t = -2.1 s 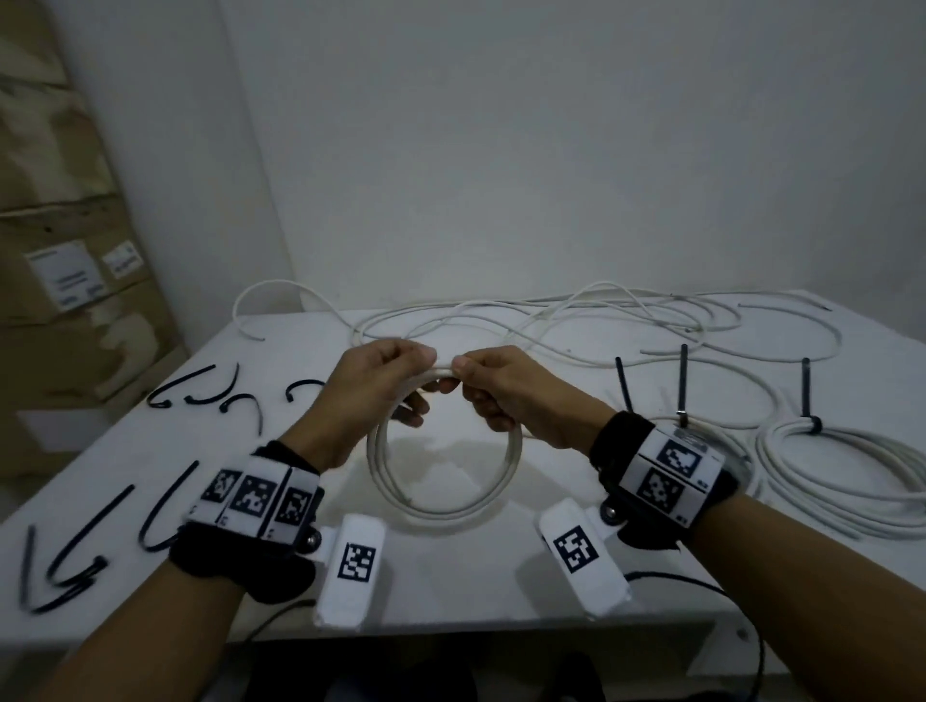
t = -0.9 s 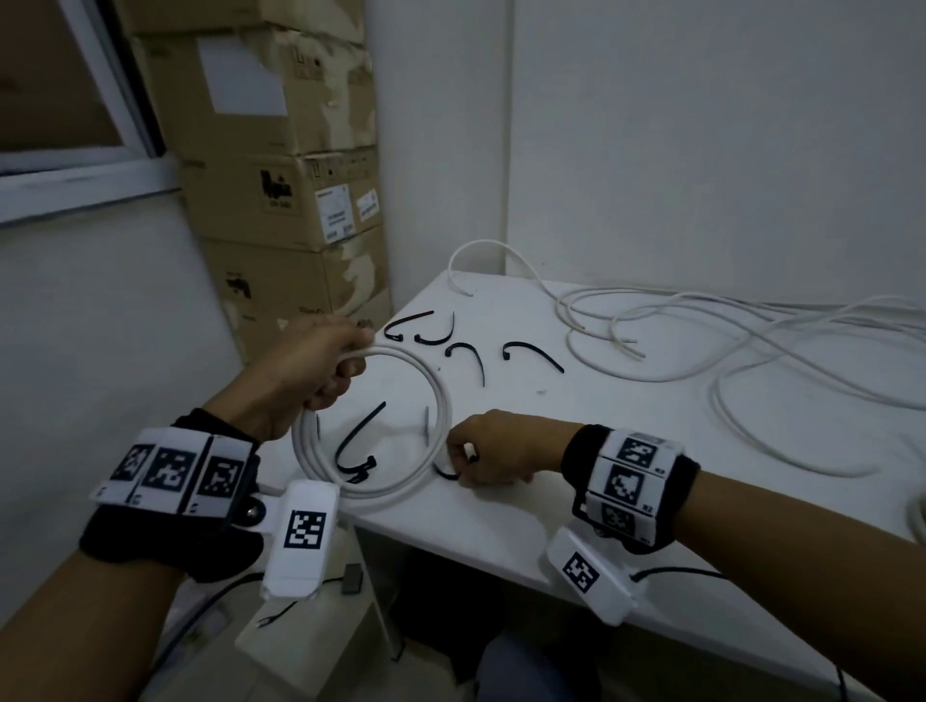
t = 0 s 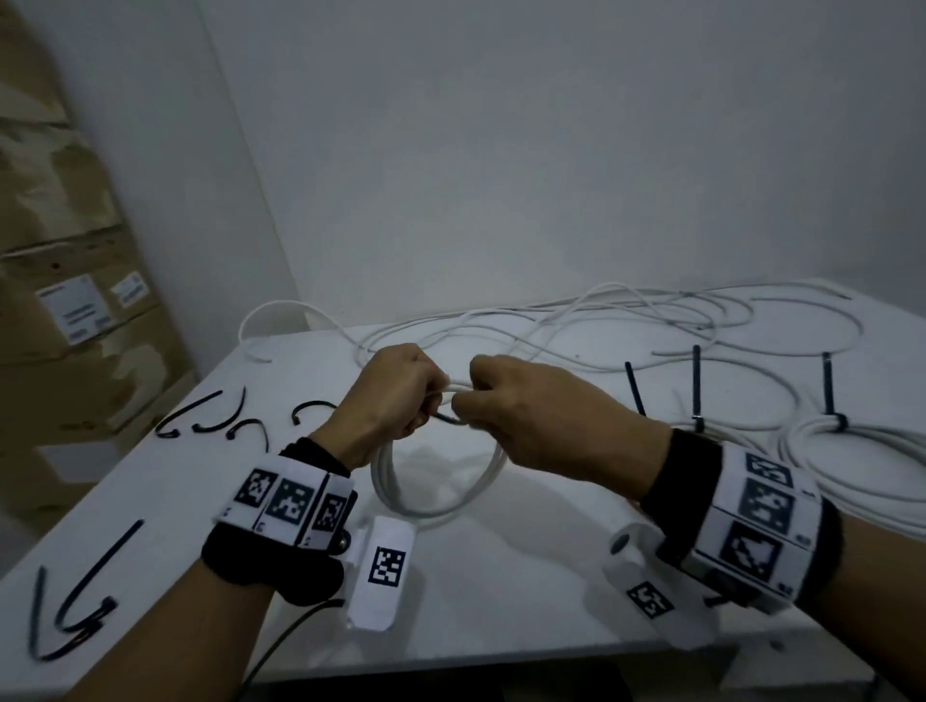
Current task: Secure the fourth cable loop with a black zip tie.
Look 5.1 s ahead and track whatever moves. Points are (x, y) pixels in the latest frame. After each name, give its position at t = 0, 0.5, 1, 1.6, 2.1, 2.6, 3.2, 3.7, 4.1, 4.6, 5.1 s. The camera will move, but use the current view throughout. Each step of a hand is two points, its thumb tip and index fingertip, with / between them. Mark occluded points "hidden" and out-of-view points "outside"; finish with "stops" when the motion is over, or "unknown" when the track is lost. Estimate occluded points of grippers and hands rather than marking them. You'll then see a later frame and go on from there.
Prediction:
white cable: (438, 452) (487, 449) (513, 444) (510, 432) (518, 427) (516, 434) (527, 447) (521, 458) (524, 454) (538, 443) (540, 458)
black zip tie: (449, 418) (484, 368) (530, 377) (541, 373) (540, 380) (546, 393) (550, 399) (545, 399) (542, 397) (560, 334) (536, 354)
left hand: (436, 378)/(438, 387) (484, 357)/(492, 359) (516, 359)/(521, 365) (514, 359)/(521, 362) (514, 369)/(522, 363) (521, 380)/(533, 370) (531, 388)/(541, 389) (537, 376)/(536, 389) (543, 372)/(555, 371) (553, 367)/(547, 381) (543, 350)/(530, 366)
right hand: (486, 429)/(471, 420) (543, 419)/(514, 417) (545, 361)/(567, 336) (557, 355)/(545, 339) (552, 364)/(542, 345) (556, 373)/(542, 360) (556, 383)/(563, 371) (549, 370)/(564, 379) (543, 360)/(558, 369) (576, 260)/(581, 283) (531, 353)/(523, 329)

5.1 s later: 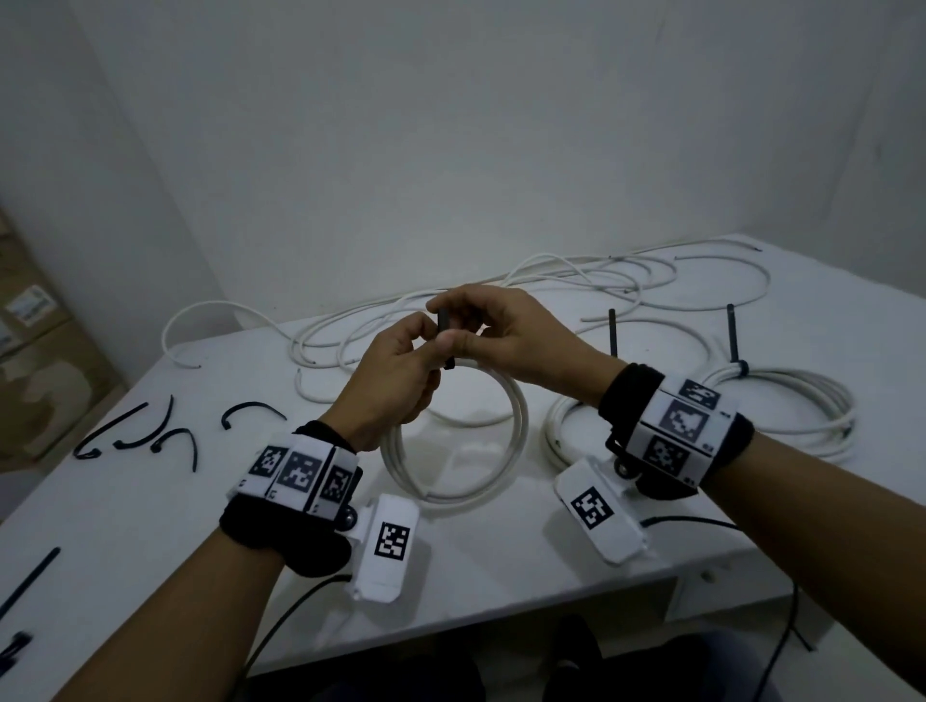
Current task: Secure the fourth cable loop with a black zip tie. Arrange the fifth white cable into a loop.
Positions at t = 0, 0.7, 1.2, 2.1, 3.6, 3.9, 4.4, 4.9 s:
white cable: (456, 434) (481, 436) (590, 399) (703, 404) (604, 445) stops
black zip tie: (447, 333) (476, 307) (501, 273) (599, 342) (578, 337) stops
white cable: hidden hidden hidden hidden (480, 198) (483, 30) (467, 234) (464, 322)
left hand: (450, 328)/(445, 345) (481, 347)/(466, 360) (510, 309)/(496, 330) (572, 420)/(562, 420) (442, 241)/(428, 224) (363, 90)/(364, 144) (371, 315)/(372, 342) (418, 341)/(393, 375)
right hand: (433, 333)/(427, 309) (466, 304)/(482, 327) (578, 362)/(572, 355) (663, 402)/(656, 388) (522, 184)/(520, 177) (601, 46)/(615, 35) (581, 266)/(577, 278) (545, 306)/(547, 302)

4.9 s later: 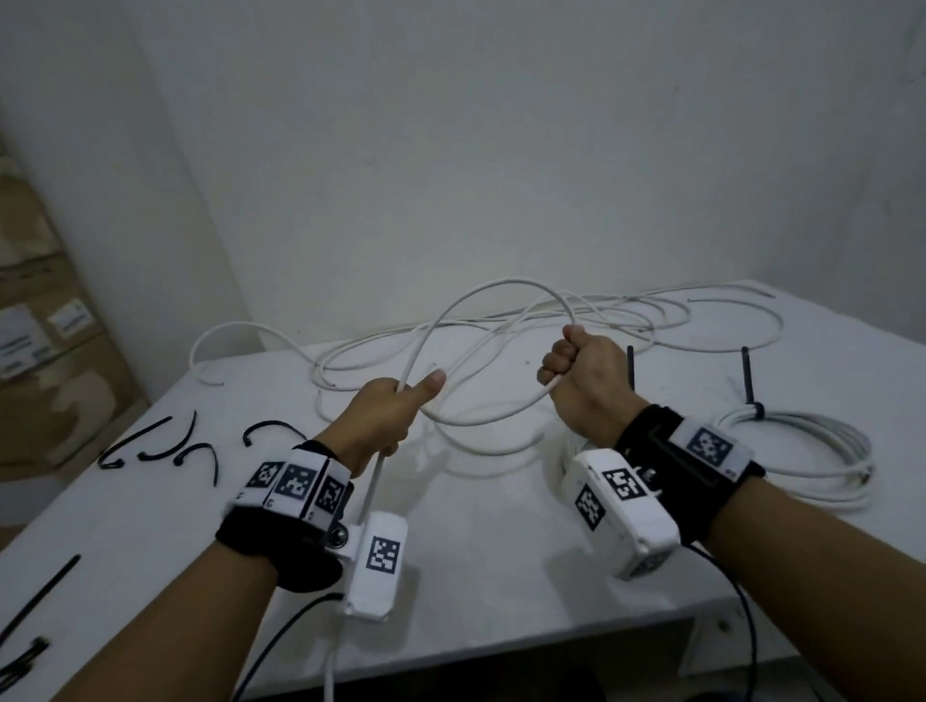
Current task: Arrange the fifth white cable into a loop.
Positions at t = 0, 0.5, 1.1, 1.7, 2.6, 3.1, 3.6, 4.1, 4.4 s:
white cable: (488, 352) (468, 370) (502, 471) (486, 435) (476, 458) (442, 419) (441, 382) (398, 431) (398, 426)
left hand: (444, 368)/(417, 400) (410, 353)/(424, 376) (488, 385)/(471, 418) (435, 358)/(450, 382) (471, 380)/(460, 398) (418, 347)/(410, 363) (395, 309)/(384, 328) (362, 356)/(348, 376) (361, 350)/(347, 372)
right hand: (566, 341)/(569, 337) (535, 391)/(532, 369) (471, 414)/(492, 407) (512, 365)/(528, 389) (480, 379)/(484, 410) (474, 427)/(489, 437) (388, 535)/(370, 560) (455, 517)/(475, 540) (451, 481)/(488, 485)

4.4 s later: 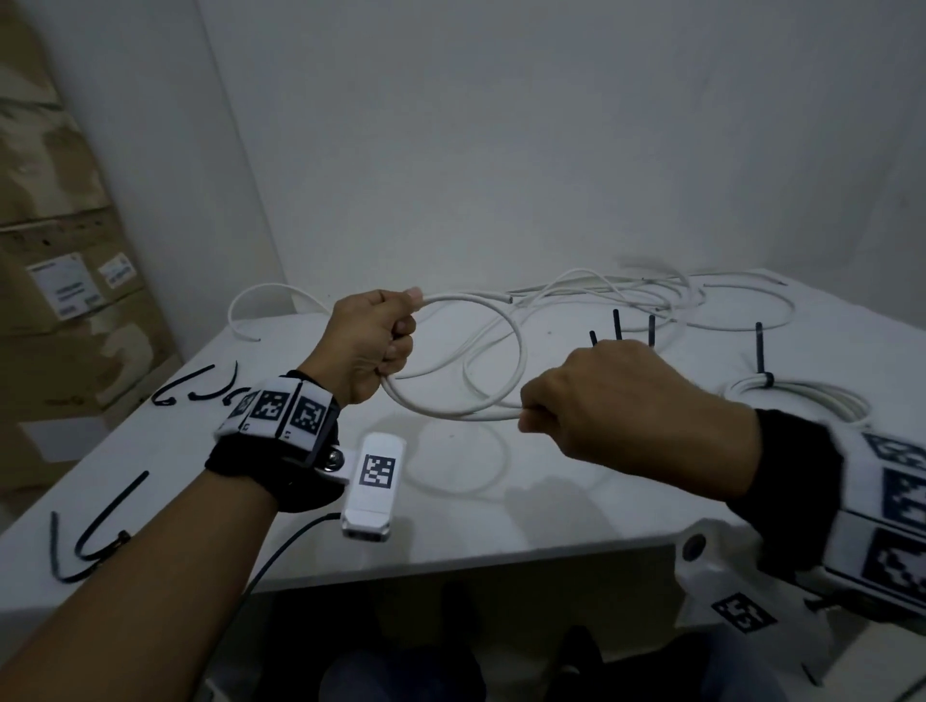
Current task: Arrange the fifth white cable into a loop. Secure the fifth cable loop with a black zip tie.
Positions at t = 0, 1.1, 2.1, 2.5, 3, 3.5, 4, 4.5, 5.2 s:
white cable: (454, 356) (525, 373) (529, 385) (526, 369) (515, 363) (480, 408) (316, 458) (118, 475) (181, 446)
left hand: (418, 293)/(407, 311) (478, 318)/(466, 336) (506, 314)/(506, 331) (501, 304)/(504, 318) (472, 342)/(479, 361) (437, 359)/(442, 354) (298, 381)/(306, 403) (95, 398)/(87, 414) (164, 379)/(148, 389)
right hand: (506, 397)/(535, 406) (605, 376)/(608, 336) (557, 350)/(560, 323) (542, 315)/(563, 338) (528, 305)/(542, 329) (481, 346)/(505, 370) (320, 402)/(348, 421) (261, 428)/(260, 434) (254, 402)/(266, 390)

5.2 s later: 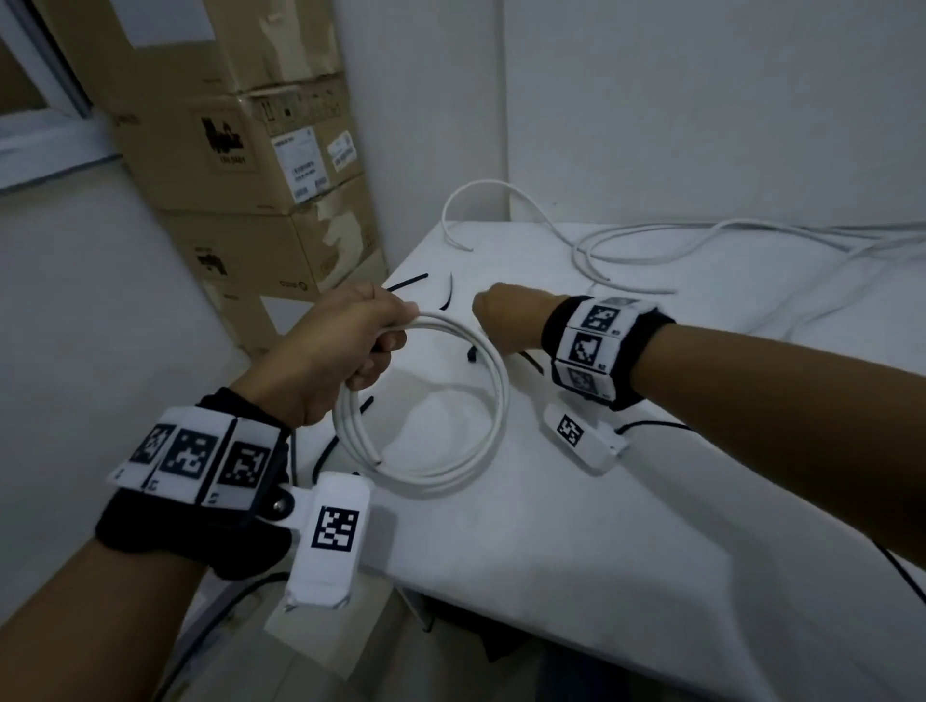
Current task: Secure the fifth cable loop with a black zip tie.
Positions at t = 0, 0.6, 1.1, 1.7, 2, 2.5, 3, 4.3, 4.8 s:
white cable: (422, 398) (774, 391) outside outside outside outside outside outside outside
black zip tie: (479, 324) (917, 387) outside outside outside outside outside outside outside
left hand: (409, 306)/(396, 319) (731, 267)/(754, 287) outside outside outside outside outside outside outside
right hand: (479, 338)/(496, 327) outside outside outside outside outside outside outside outside

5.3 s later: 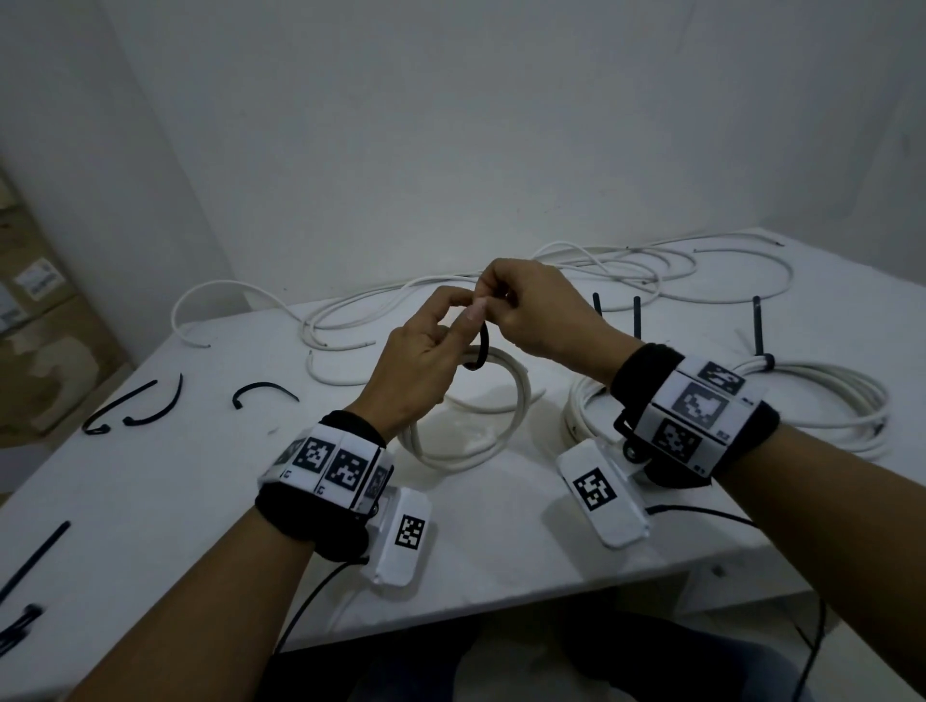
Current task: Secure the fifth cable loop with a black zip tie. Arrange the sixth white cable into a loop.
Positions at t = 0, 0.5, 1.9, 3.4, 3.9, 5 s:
white cable: (466, 407) (466, 409) (623, 348) (774, 403) stops
black zip tie: (479, 336) (468, 304) (625, 226) (758, 341) stops
white cable: hidden hidden hidden hidden (561, 249) (614, 210)
left hand: (476, 301)/(483, 309) (468, 323)/(462, 347) (596, 340)/(581, 356) (583, 248)/(565, 252) (522, 263)/(508, 265) (517, 185)/(521, 217)
right hand: (479, 295)/(478, 302) (465, 241)/(468, 249) (674, 301)/(679, 307) (670, 236)/(680, 243) (617, 269)/(622, 264) (710, 177)/(707, 184)

